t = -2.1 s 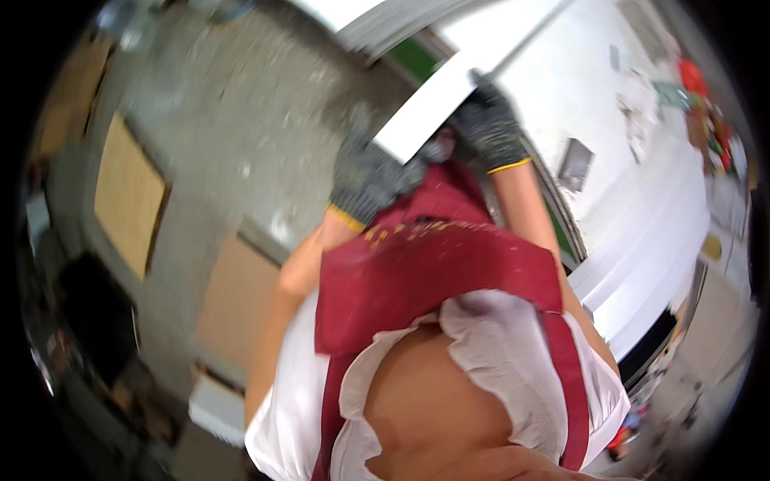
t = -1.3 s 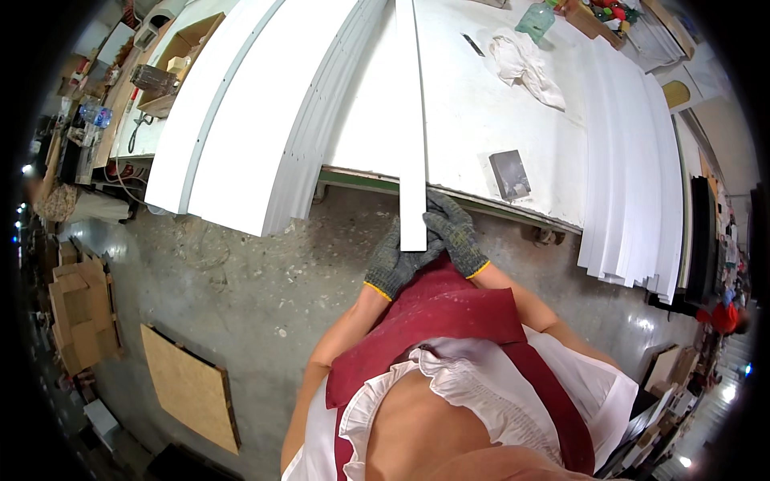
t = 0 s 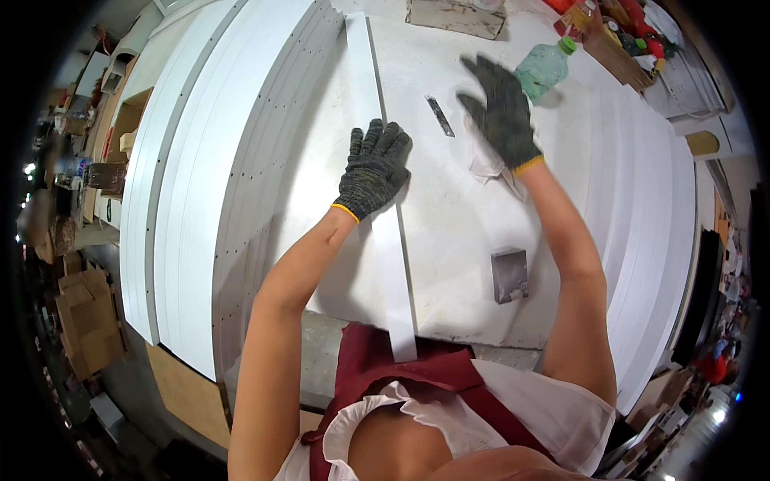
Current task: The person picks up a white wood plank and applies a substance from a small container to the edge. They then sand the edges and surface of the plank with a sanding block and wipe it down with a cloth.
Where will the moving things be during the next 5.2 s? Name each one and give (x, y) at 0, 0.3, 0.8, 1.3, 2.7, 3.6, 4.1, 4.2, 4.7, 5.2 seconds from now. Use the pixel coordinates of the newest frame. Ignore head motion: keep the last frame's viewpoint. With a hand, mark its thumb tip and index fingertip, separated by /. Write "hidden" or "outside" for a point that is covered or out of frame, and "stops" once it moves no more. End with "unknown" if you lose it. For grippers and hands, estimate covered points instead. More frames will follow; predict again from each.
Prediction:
small jar of white paste: hidden hidden hidden (436, 240) (381, 291) (386, 270) (377, 239) (367, 240) (375, 239) (373, 234)
round pink lid: hidden hidden hidden (456, 231) (382, 300) (384, 289) (472, 206) stops
thin metal blade: (440, 117) (440, 117) (440, 117) (440, 117) (440, 117) (440, 117) (440, 117) (440, 117) (438, 109) (414, 164)
left hand: (403, 171)/(406, 136) (401, 166)/(399, 130) (398, 164)/(398, 133) (407, 251)/(403, 228) (387, 269)/(395, 243) (396, 265)/(409, 253) (366, 206)/(407, 220) (363, 208)/(404, 216) (366, 205)/(407, 213) (364, 201)/(406, 211)
right hand: (463, 96)/(469, 62) outside (457, 38)/(469, 15) (449, 236)/(460, 205) (375, 317)/(368, 276) (380, 318)/(361, 304) (452, 182)/(447, 157) (449, 134)/(451, 114) (445, 115)/(448, 104) (432, 173)/(424, 161)

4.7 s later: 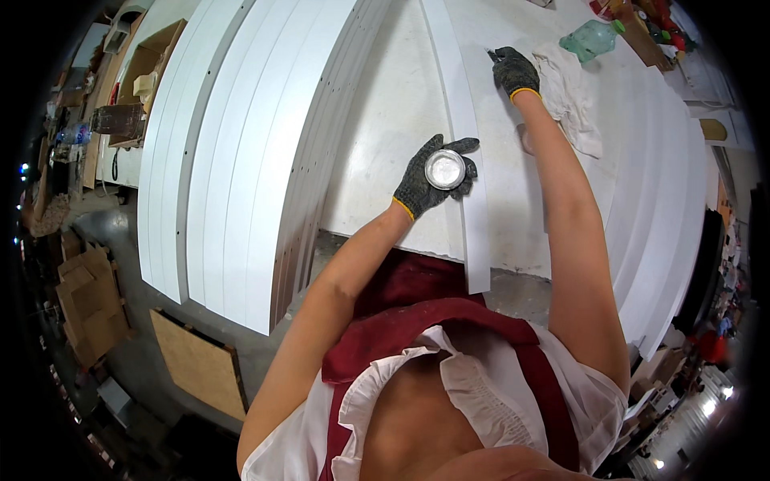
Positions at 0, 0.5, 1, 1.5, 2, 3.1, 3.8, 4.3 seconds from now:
long white wood plank: (462, 120) (463, 124) (468, 177) (472, 166) (471, 190) (483, 263) stops
small jar of white paste: (445, 170) (443, 165) (443, 155) (424, 163) (418, 199) (442, 330) stops
thin metal blade: (493, 57) (478, 103) (518, 234) (516, 249) (514, 244) (464, 343) (468, 347) (461, 352)
left hand: (438, 136)/(476, 146) (436, 132)/(476, 143) (433, 125)/(475, 136) (422, 137)/(459, 139) (414, 173)/(450, 176) (460, 329)/(471, 308) (457, 324)/(471, 308) (455, 327)/(466, 318)
right hand: (497, 63)/(497, 54) (490, 114)/(482, 102) (523, 245)/(525, 236) (505, 264)/(518, 246) (511, 261)/(511, 248) (464, 336)/(455, 331) (469, 357)/(468, 339) (466, 363)/(462, 347)

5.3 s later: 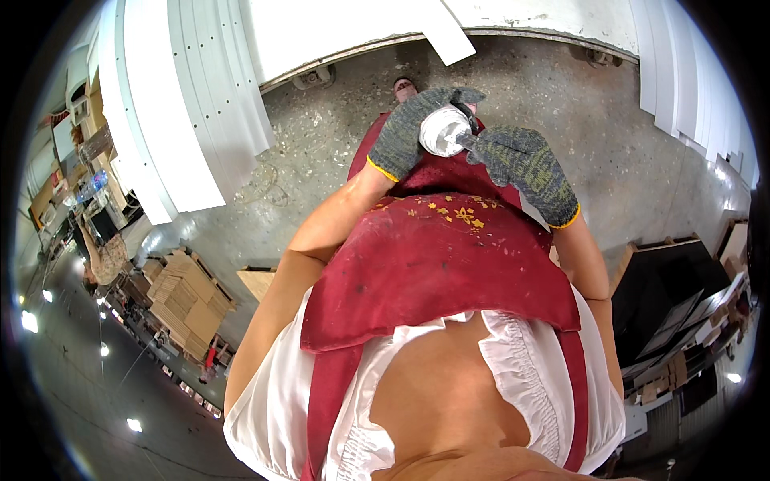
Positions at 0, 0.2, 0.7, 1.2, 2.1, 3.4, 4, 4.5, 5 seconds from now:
long white wood plank: (433, 18) (433, 18) (433, 17) (436, 17) (437, 19) (438, 16) (441, 16) (441, 16) (433, 1)
small jar of white paste: (445, 131) (437, 123) hidden hidden hidden hidden hidden hidden (379, 2)
thin metal blade: (464, 139) (469, 132) (474, 92) (465, 77) (470, 72) (473, 85) (471, 72) (466, 83) (501, 94)
left hand: (456, 122)/(466, 109) (453, 118)/(463, 103) outside outside outside outside outside outside outside
right hand: (480, 161)/(469, 152) (488, 148)/(476, 148) (487, 107)/(481, 108) (484, 97)/(479, 82) (490, 93)/(482, 80) (494, 95)/(488, 86) (491, 84)/(487, 77) (490, 91)/(480, 79) (512, 101)/(505, 99)

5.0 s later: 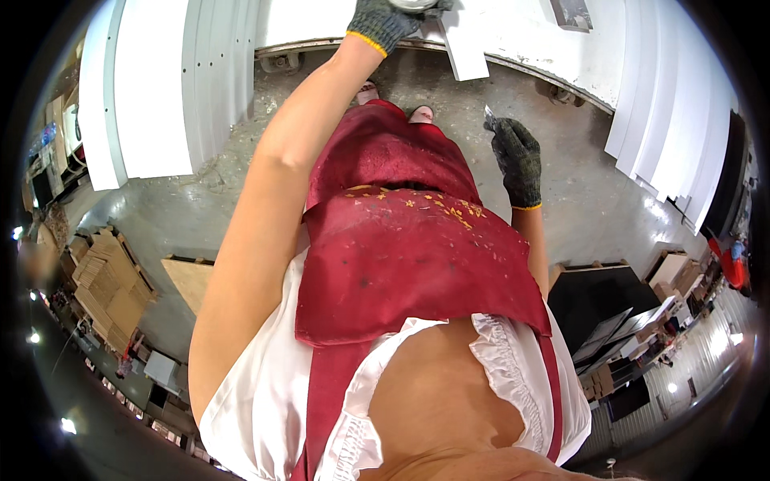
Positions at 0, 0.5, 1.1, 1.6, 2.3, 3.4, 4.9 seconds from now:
long white wood plank: (458, 18) outside stops
small jar of white paste: (413, 2) (345, 54) (380, 69) (394, 64) (354, 79) (412, 51) hidden
round pink lid: hidden hidden outside outside hidden (398, 26) hidden
thin metal blade: (490, 117) (463, 101) (463, 106) (481, 87) hidden (420, 63) (425, 35)
left hand: outside (330, 25)/(378, 16) (366, 37)/(411, 36) (380, 29)/(424, 29) (364, 76)/(374, 46) (411, 44)/(434, 24) (461, 67)/(474, 40)
right hand: (499, 125)/(491, 122) (480, 105)/(475, 108) (478, 116)/(472, 124) (473, 92)/(470, 89) outside (408, 52)/(391, 20) (430, 52)/(431, 19)

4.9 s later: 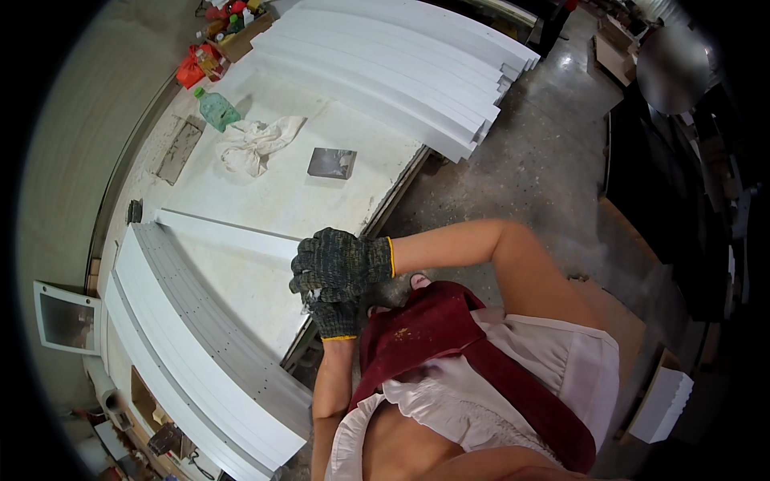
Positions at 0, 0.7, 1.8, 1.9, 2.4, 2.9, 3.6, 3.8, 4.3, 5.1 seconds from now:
long white wood plank: (253, 240) (253, 240) (253, 240) (253, 240) (253, 240) (252, 248) (250, 252) (249, 251) (260, 258) (274, 258)
small jar of white paste: hidden (309, 260) (261, 233) (252, 226) hidden hidden hidden hidden hidden hidden
thin metal blade: (312, 296) (301, 262) (250, 233) (243, 223) (185, 170) (160, 144) (161, 128) (169, 133) (161, 147) (276, 204)
left hand: (349, 274)/(334, 258) (317, 263)/(310, 245) (266, 236)/(258, 225) (256, 226)/(247, 219) (295, 279)/(290, 279) (380, 299)/(381, 286) (368, 307)/(370, 295) (372, 315)/(370, 305) (370, 322)/(367, 309) (349, 304)/(344, 285)
right hand: (322, 298)/(304, 288) (307, 265)/(288, 250) (254, 236)/(234, 231) (246, 228)/(228, 225) (164, 152)/(163, 150) (161, 143)/(164, 135) (163, 133)/(164, 121) (169, 139)/(165, 123) (169, 154)/(165, 149) (282, 188)/(264, 186)

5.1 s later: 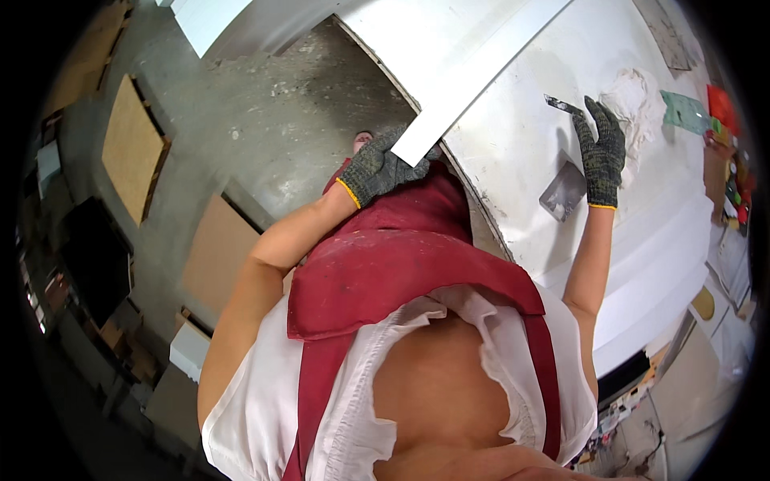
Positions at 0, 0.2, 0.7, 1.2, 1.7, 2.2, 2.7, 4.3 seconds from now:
long white wood plank: (493, 54) (468, 65) (466, 61) (474, 67) (466, 69) (465, 71) (467, 72) (448, 69)
gray sanding block: (563, 191) (563, 191) (489, 122) (464, 67) (460, 58) (441, 70) (451, 64) (501, 18)
left hand: (396, 130)/(423, 131) (379, 131)/(406, 129) (372, 128)/(396, 131) (377, 133)/(394, 142) (377, 134)/(394, 137) (371, 126)/(404, 137) (354, 119)/(402, 135) (344, 134)/(364, 142)
right hand: (575, 122)/(588, 103) (566, 159)/(599, 150) (475, 131)/(513, 103) (468, 73)/(469, 43) (471, 62)/(470, 33) (454, 78)/(451, 46) (456, 76)/(454, 45) (502, 20)/(508, 1)

